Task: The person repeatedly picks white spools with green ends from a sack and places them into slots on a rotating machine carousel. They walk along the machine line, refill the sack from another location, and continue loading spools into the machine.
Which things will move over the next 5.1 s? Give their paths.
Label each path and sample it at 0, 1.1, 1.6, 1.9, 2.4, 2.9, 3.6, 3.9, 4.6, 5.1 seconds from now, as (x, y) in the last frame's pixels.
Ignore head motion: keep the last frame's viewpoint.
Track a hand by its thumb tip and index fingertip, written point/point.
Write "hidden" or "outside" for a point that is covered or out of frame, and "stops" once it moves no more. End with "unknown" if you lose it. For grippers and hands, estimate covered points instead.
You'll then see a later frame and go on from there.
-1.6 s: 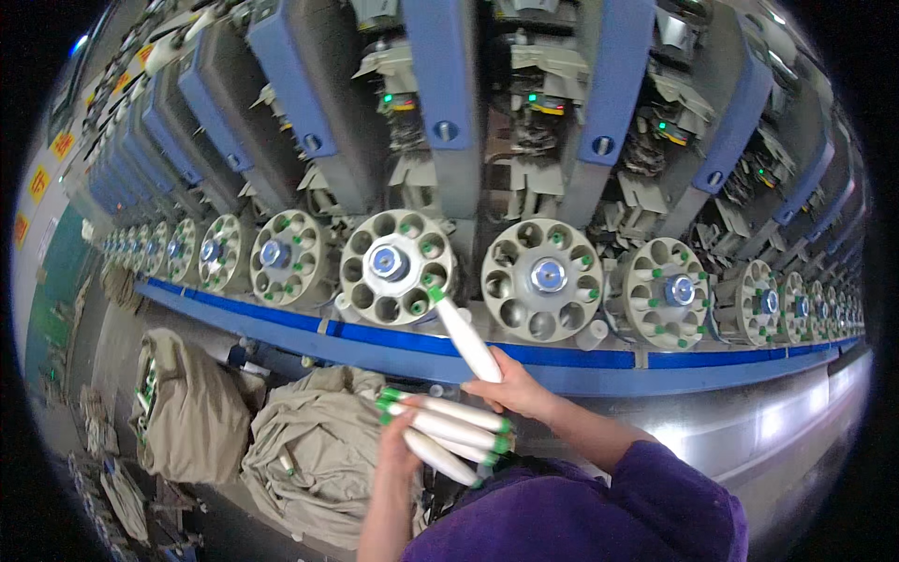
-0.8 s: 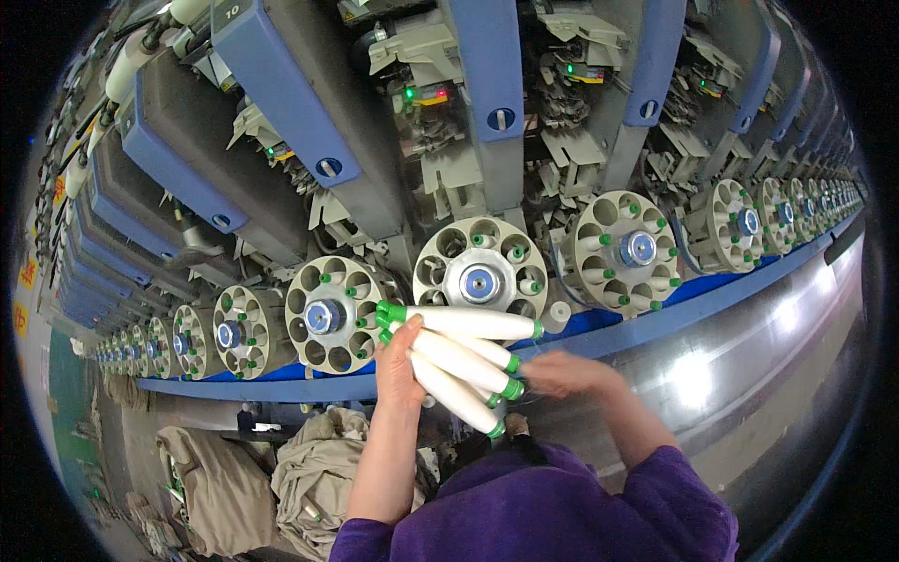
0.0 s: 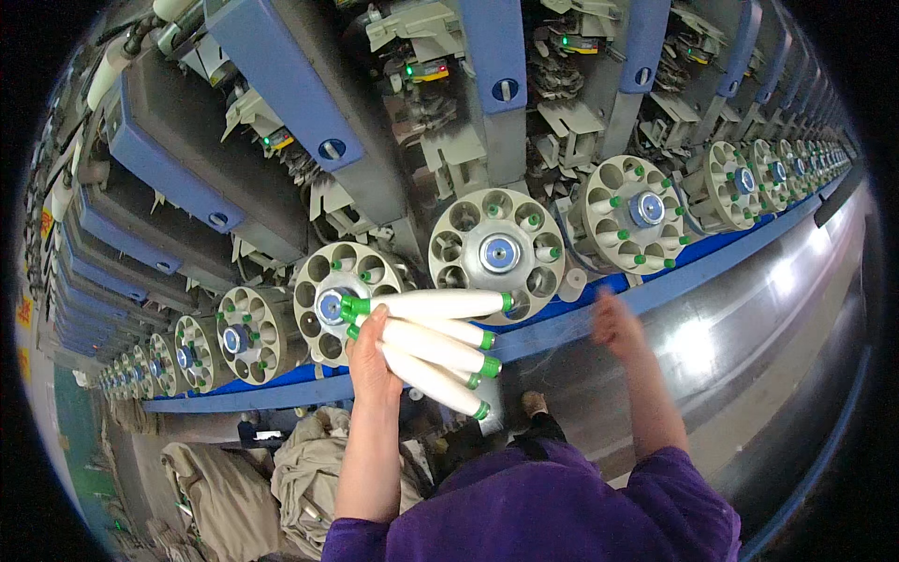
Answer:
bunch of white spools with green ends: (428, 341) (494, 300) (392, 344) (377, 350) (365, 346) (381, 322) (452, 227) (452, 227) hidden hidden
white spool with green ends: hidden hidden hidden hidden hidden hidden hidden (484, 280) (497, 277) (500, 322)
left hand: (380, 309)/(384, 303) (520, 305)/(508, 289) (345, 325)/(330, 292) (324, 348)/(306, 315) (319, 350)/(298, 321) (324, 326)/(305, 300) (465, 209)/(519, 216) (417, 201)/(423, 195) (509, 274)/(494, 269) (251, 313)/(251, 294)
right hand: (607, 292)/(609, 313) (591, 287)/(584, 310) (480, 349)/(488, 365) (471, 350)/(463, 350) (442, 321)/(437, 320) (477, 320)/(462, 315) (439, 141)/(441, 161) (481, 203)/(478, 212) (525, 251)/(519, 243) (531, 322)/(506, 353)

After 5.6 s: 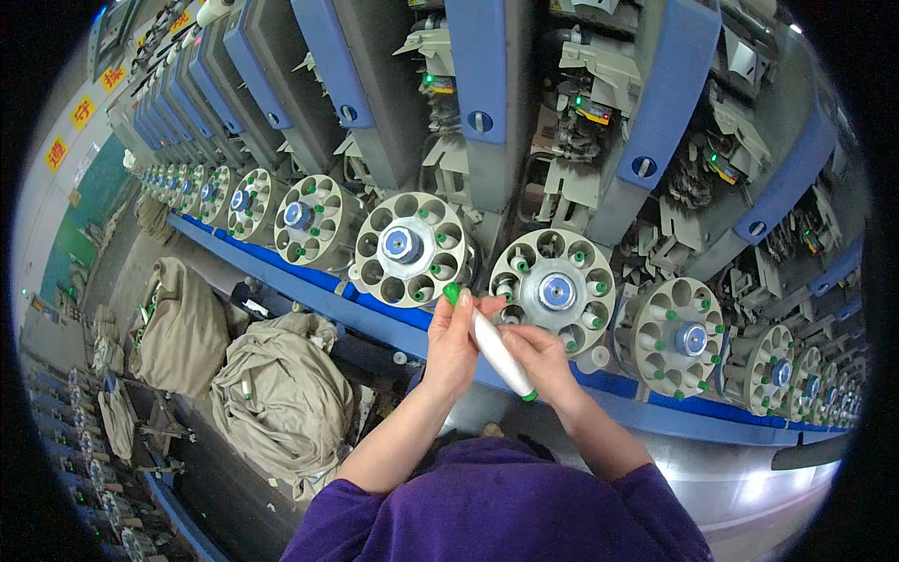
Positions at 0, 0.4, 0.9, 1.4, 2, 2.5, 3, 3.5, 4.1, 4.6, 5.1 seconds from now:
white spool with green ends: (494, 347) (496, 349) (500, 330) (510, 320) hidden hidden hidden hidden hidden hidden hidden
white spool with green ends: (246, 386) (246, 386) (246, 386) (246, 386) (246, 386) (246, 386) hidden hidden (267, 365) (239, 320) (277, 298)
empty beige cloth sack: (281, 400) (281, 400) (281, 400) (281, 400) (281, 400) (269, 396) (219, 377) (246, 379) (259, 366) (252, 367) (252, 367)
metal cart with white top: hidden hidden hidden hidden (367, 379) (204, 340) stops
left hand: (464, 296)/(475, 302) (459, 297)/(467, 301) (498, 307)/(491, 304) (493, 339)/(493, 332) (365, 412)/(360, 404) (253, 417)/(232, 416) (246, 422)/(240, 413) (265, 356)/(268, 355) (266, 362)/(262, 350) (223, 307)/(226, 305) (248, 284)/(259, 279)
right hand: (505, 339)/(495, 334) (528, 332)/(524, 323) (519, 321)/(526, 319) (587, 270)/(593, 290) (447, 320)/(451, 312) (285, 368)/(275, 346) (209, 305)/(213, 308) (227, 300)/(232, 300) (278, 306)/(284, 293) (286, 303)/(287, 313) (315, 298)/(319, 303)

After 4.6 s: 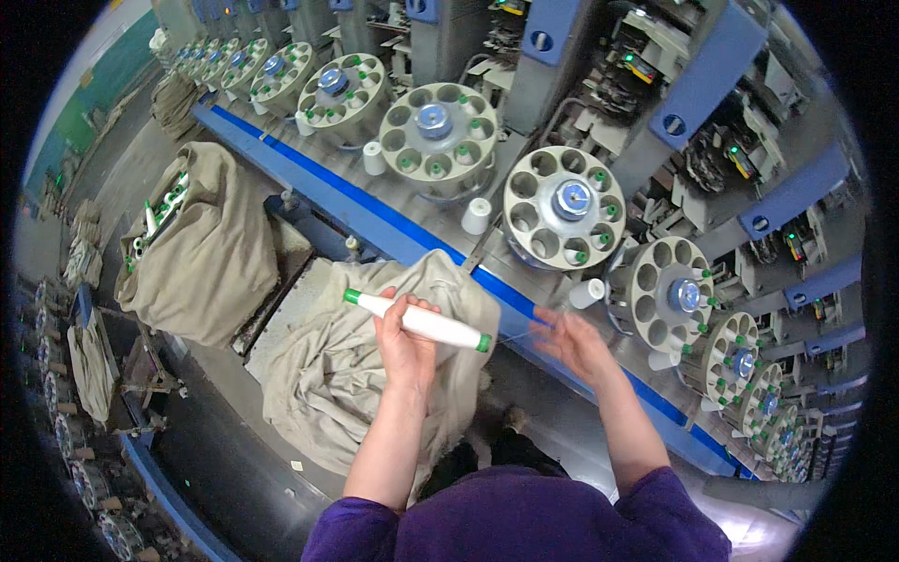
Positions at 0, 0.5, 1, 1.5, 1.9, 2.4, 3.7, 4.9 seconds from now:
white spool with green ends: (419, 322) (520, 309) (650, 335) hidden hidden hidden hidden hidden
empty beige cloth sack: (358, 372) (358, 372) (358, 372) (358, 372) (340, 349) (287, 305) (219, 114) (219, 114)
metal cart with white top: (295, 316) (295, 316) (295, 316) (295, 316) (258, 308) (221, 264) hidden hidden
large beige sack of spools: (201, 246) (201, 246) (201, 246) (201, 246) (180, 236) (158, 204) (178, 81) (178, 81)
worn metal cart: (274, 288) (274, 288) (274, 288) (274, 288) (236, 268) (203, 234) hidden hidden
left hand: (405, 301)/(397, 292) (489, 281)/(504, 276) (660, 341)/(661, 323) (500, 347)/(492, 332) (405, 416)/(373, 394) (343, 392)/(324, 371) (367, 35)/(377, 17) (305, 67)/(310, 64)
right hand: (548, 324)/(538, 336) (615, 336)/(608, 339) (697, 384)/(695, 391) (685, 302)/(688, 302) (624, 222)/(628, 220) (457, 188)/(466, 185) (410, 61)/(430, 43) outside

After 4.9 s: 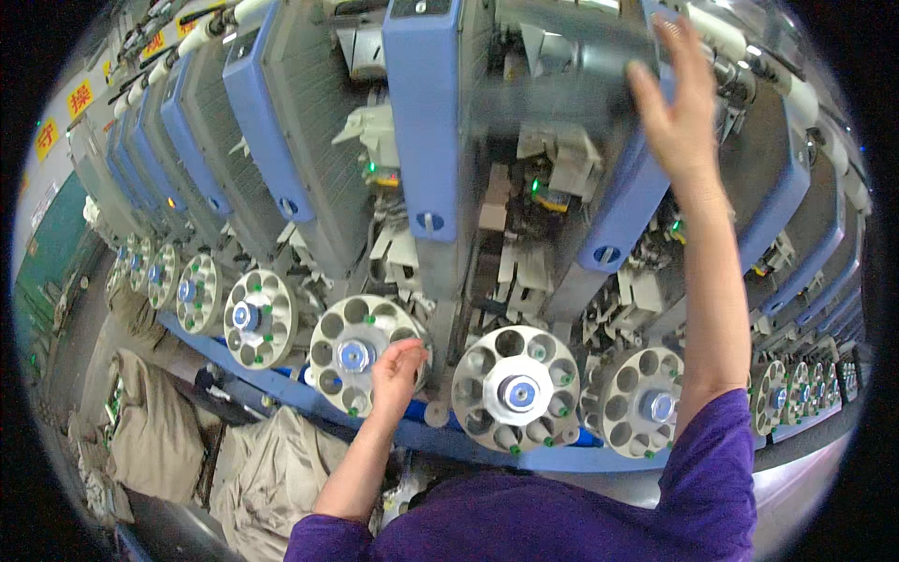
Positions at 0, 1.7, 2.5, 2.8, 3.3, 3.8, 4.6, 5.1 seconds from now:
empty beige cloth sack: (278, 485) (290, 505) (238, 504) (197, 550) (195, 488) (184, 463) (171, 484) (191, 559)
metal cart with white top: hidden (346, 525) (188, 463) (188, 463) (184, 449) (187, 435) (196, 438) (196, 438)
large beige sack of spools: (157, 429) (143, 435) (132, 424) (132, 424) (120, 406) (120, 391) (126, 382) (126, 382)
worn metal cart: hidden (204, 459) (189, 445) (189, 445) (183, 431) (187, 430) (188, 416) (188, 416)
left hand: (416, 353)/(419, 345) (387, 542)/(368, 540) (214, 543)/(212, 537) outside (267, 494)/(248, 492) (244, 460)/(234, 464) (172, 509)/(179, 511) outside
right hand: (638, 64)/(660, 19) (598, 256)/(604, 274) (437, 278)/(442, 276) (276, 432)/(281, 428) (189, 369)/(191, 365) (197, 197)/(208, 197) (174, 326)/(178, 325) (244, 457)/(244, 439)

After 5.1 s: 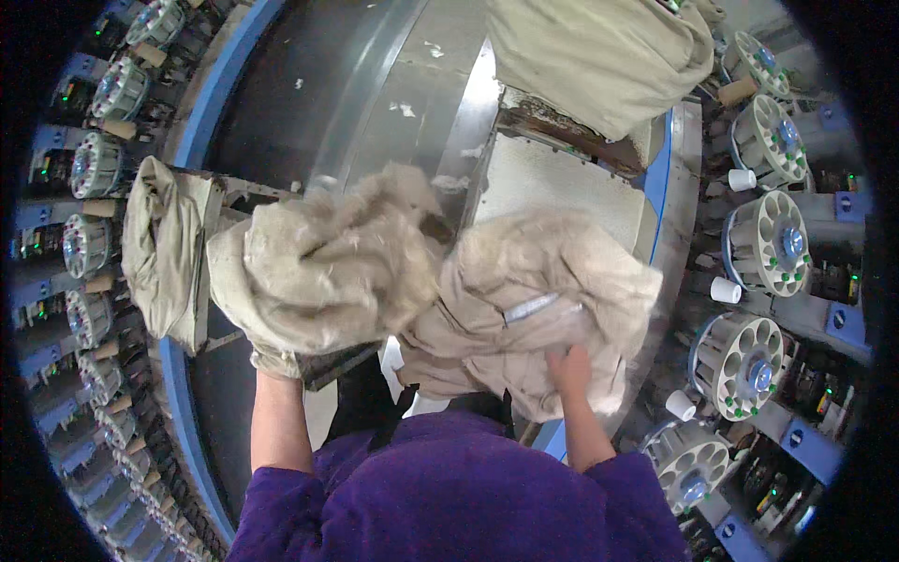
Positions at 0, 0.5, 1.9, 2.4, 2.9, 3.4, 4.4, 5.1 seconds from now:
empty beige cloth sack: (323, 270) (271, 311) outside outside hidden outside hidden hidden
empty brownish cloth sack: (541, 309) (555, 345) outside outside outside outside hidden hidden
left hand: (252, 276)/(263, 260) (242, 335)/(249, 332) outside outside outside outside outside unknown
right hand: (549, 356)/(572, 344) (523, 373)/(532, 371) outside unknown

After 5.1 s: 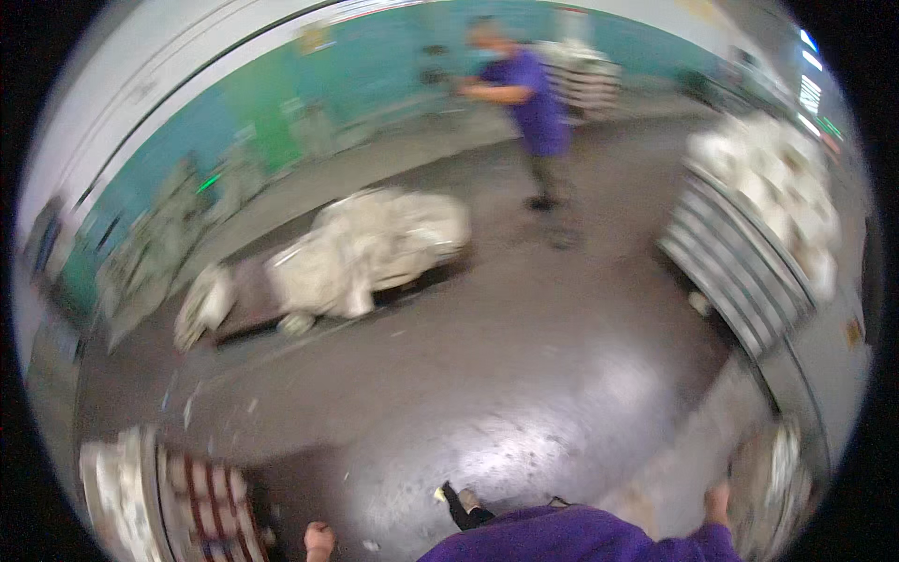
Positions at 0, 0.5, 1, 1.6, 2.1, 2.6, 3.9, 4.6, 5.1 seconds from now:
beige sack of spools with handles: (764, 473) (764, 473) (764, 473) (764, 473) (764, 473) (763, 474) (787, 492) hidden hidden
left hand: (349, 530)/(346, 530) (602, 481)/(594, 480) (686, 472)/(680, 468) (739, 478)/(734, 472) (746, 464)/(743, 458) (768, 439)/(771, 428) (795, 456)/(788, 449) unknown
right hand: (703, 474)/(703, 471) outside outside outside (737, 531)/(731, 533) (742, 522)/(731, 530) (760, 531)/(754, 537) unknown

